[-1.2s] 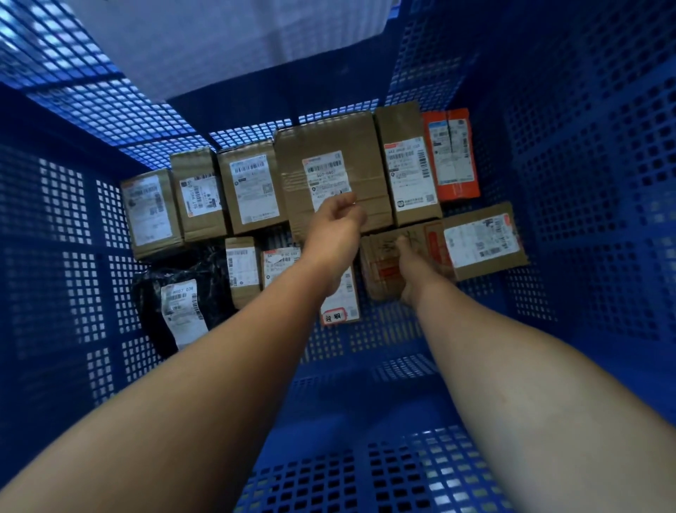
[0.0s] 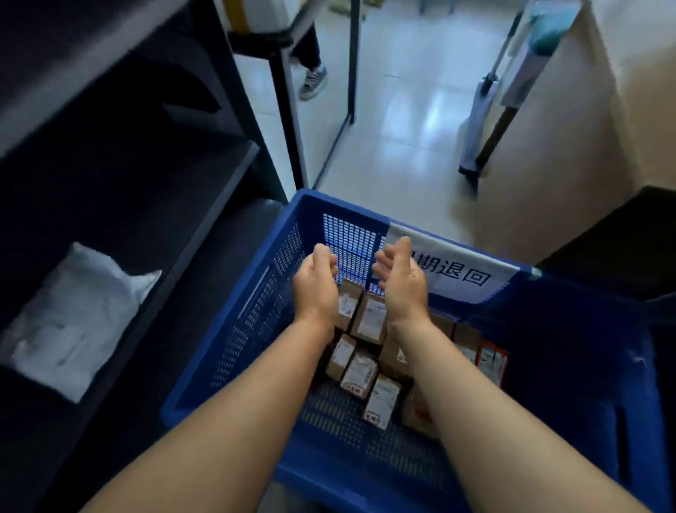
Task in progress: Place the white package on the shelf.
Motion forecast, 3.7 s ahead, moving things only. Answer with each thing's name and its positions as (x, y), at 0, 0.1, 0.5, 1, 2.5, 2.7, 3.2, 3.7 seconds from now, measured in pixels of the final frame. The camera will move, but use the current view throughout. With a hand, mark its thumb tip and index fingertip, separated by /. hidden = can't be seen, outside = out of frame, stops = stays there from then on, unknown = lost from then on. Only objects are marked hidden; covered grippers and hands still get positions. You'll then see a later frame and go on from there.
white plastic mailer package: (77, 320) (77, 320) (77, 320) (77, 320) (52, 316) (27, 312) (25, 311) (59, 328)
left hand: (323, 244)/(339, 253) (283, 232)/(304, 237) (98, 265)/(135, 254) (9, 349)/(37, 340) (26, 380)/(0, 369) (12, 383)/outside (14, 380)/outside (35, 357)/outside
right hand: (403, 237)/(379, 245) (371, 218)/(348, 229) (189, 209)/(180, 232) (62, 294)/(82, 296) (102, 301)/(87, 301) (88, 298)/(74, 301) (88, 293)/(69, 296) (77, 296)/(98, 266)

